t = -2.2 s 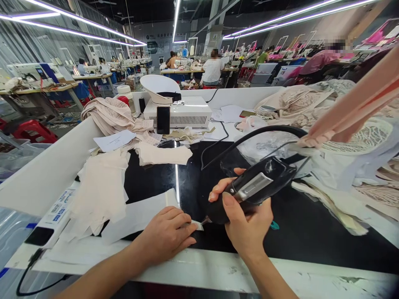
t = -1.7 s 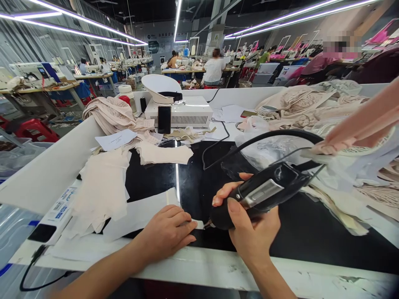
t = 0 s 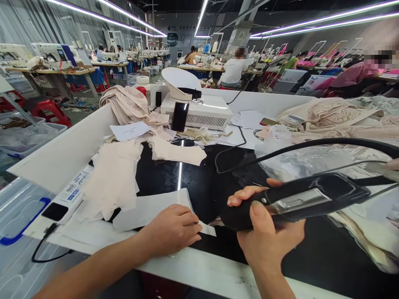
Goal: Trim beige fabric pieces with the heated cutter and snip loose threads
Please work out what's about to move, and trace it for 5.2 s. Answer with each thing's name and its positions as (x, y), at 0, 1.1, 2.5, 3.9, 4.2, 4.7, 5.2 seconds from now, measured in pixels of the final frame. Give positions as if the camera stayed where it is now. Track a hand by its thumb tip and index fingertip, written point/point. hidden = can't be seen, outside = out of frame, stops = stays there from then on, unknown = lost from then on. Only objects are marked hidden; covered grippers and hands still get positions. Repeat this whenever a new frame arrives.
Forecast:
black heated cutter: (294, 202) (279, 207) (274, 179) (248, 173) (241, 173) (243, 179) (246, 186)
beige fabric piece: (156, 208) (155, 207) (176, 233) (170, 230) (170, 231) (169, 234) (169, 236)
left hand: (202, 237)/(200, 230) (200, 232)/(200, 230) (176, 227)/(182, 228) (185, 223)/(196, 207) (186, 223)/(194, 207) (186, 223)/(198, 206) (186, 226)/(201, 203)
right hand: (246, 193)/(267, 182) (238, 199)/(255, 187) (240, 176)/(253, 176) (224, 174)/(233, 175) (220, 174)/(229, 176) (219, 182)/(229, 179) (218, 189)/(225, 184)

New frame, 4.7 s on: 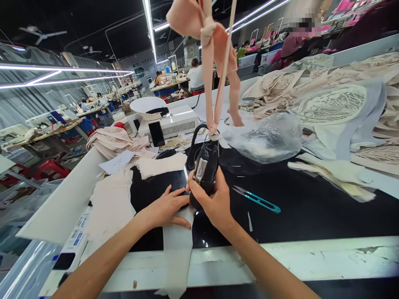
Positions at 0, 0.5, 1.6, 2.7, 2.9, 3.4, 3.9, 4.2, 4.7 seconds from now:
black heated cutter: (205, 169) (207, 174) (215, 173) (227, 182) (229, 181) (223, 172) (191, 159) stops
beige fabric piece: (178, 248) (178, 250) (175, 254) (170, 245) (170, 244) (171, 245) (173, 242) stops
left hand: (191, 230)/(197, 209) (191, 233)/(199, 205) (175, 232)/(181, 230) (176, 213)/(183, 209) stops
right hand: (188, 179)/(196, 173) (188, 185)/(194, 179) (193, 182)/(202, 174) (203, 188)/(212, 173) (205, 188)/(213, 174) (199, 178)/(208, 167) (174, 167)/(182, 163) stops

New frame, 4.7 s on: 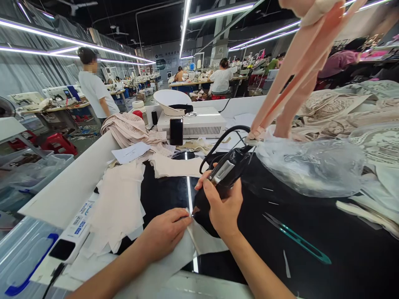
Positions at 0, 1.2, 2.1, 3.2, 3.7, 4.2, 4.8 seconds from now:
black heated cutter: (226, 174) (261, 192) (250, 191) (302, 212) (333, 238) (323, 229) (288, 215)
beige fabric piece: (178, 253) (180, 257) (180, 260) (179, 259) (170, 240) stops
left hand: (185, 226)/(194, 220) (195, 235)/(200, 232) (192, 235)/(201, 233) (191, 236)/(200, 237) (205, 250)/(211, 248) (204, 252)/(211, 249) (200, 252)/(211, 247)
right hand: (202, 178)/(212, 174) (216, 186)/(228, 184) (210, 187)/(222, 180) (232, 194)/(246, 191) (244, 211)/(261, 209) (244, 208)/(263, 196) (230, 197)/(244, 192)

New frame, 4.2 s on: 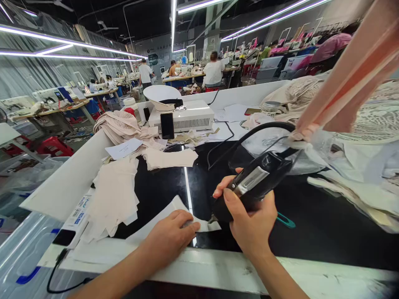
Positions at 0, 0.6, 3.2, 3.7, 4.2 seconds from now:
black heated cutter: (252, 183) (232, 176) (217, 153) stops
beige fabric piece: (162, 223) (162, 222) (181, 208) (169, 229) (168, 231)
teal thread snips: (282, 218) (282, 218) hidden hidden (196, 206)
left hand: (193, 230)/(200, 227) (190, 231)/(200, 226) (191, 202)/(183, 197) (182, 194)/(182, 197) (184, 199)/(187, 205)
right hand: (220, 185)/(236, 174) (209, 178)/(221, 172) unknown

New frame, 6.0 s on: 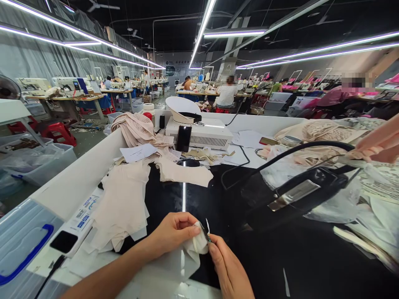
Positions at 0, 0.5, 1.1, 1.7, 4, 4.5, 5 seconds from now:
beige fabric piece: (182, 261) (183, 258) (184, 259) (182, 259) (169, 292) (166, 267) (173, 275)
teal thread snips: (208, 238) (210, 237) (211, 244) (210, 246) (236, 260) (266, 257) (293, 255)
left hand: (205, 229)/(201, 233) (205, 227)/(202, 235) (203, 236)/(203, 241) (199, 238)/(199, 243) (196, 281)/(192, 282) (196, 277)/(191, 273) (199, 275)/(190, 272)
right hand: (210, 241)/(199, 240) (215, 242)/(203, 239) (216, 247)/(203, 243) (214, 248)/(203, 249) (243, 268)/(225, 247) unknown

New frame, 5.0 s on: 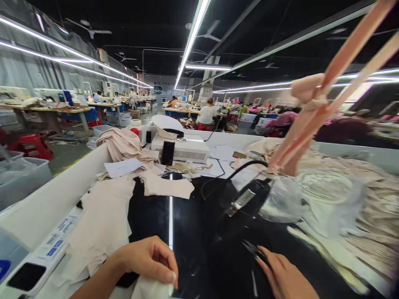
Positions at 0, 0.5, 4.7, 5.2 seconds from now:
beige fabric piece: (152, 290) (153, 280) (172, 246) (165, 240)
teal thread snips: (257, 253) (272, 258) (272, 258) hidden
left hand: (175, 283)/(169, 285) (174, 248)/(165, 256) (167, 215)/(165, 221) unknown
right hand: (254, 257)/(251, 245) (194, 290)/(193, 292) unknown

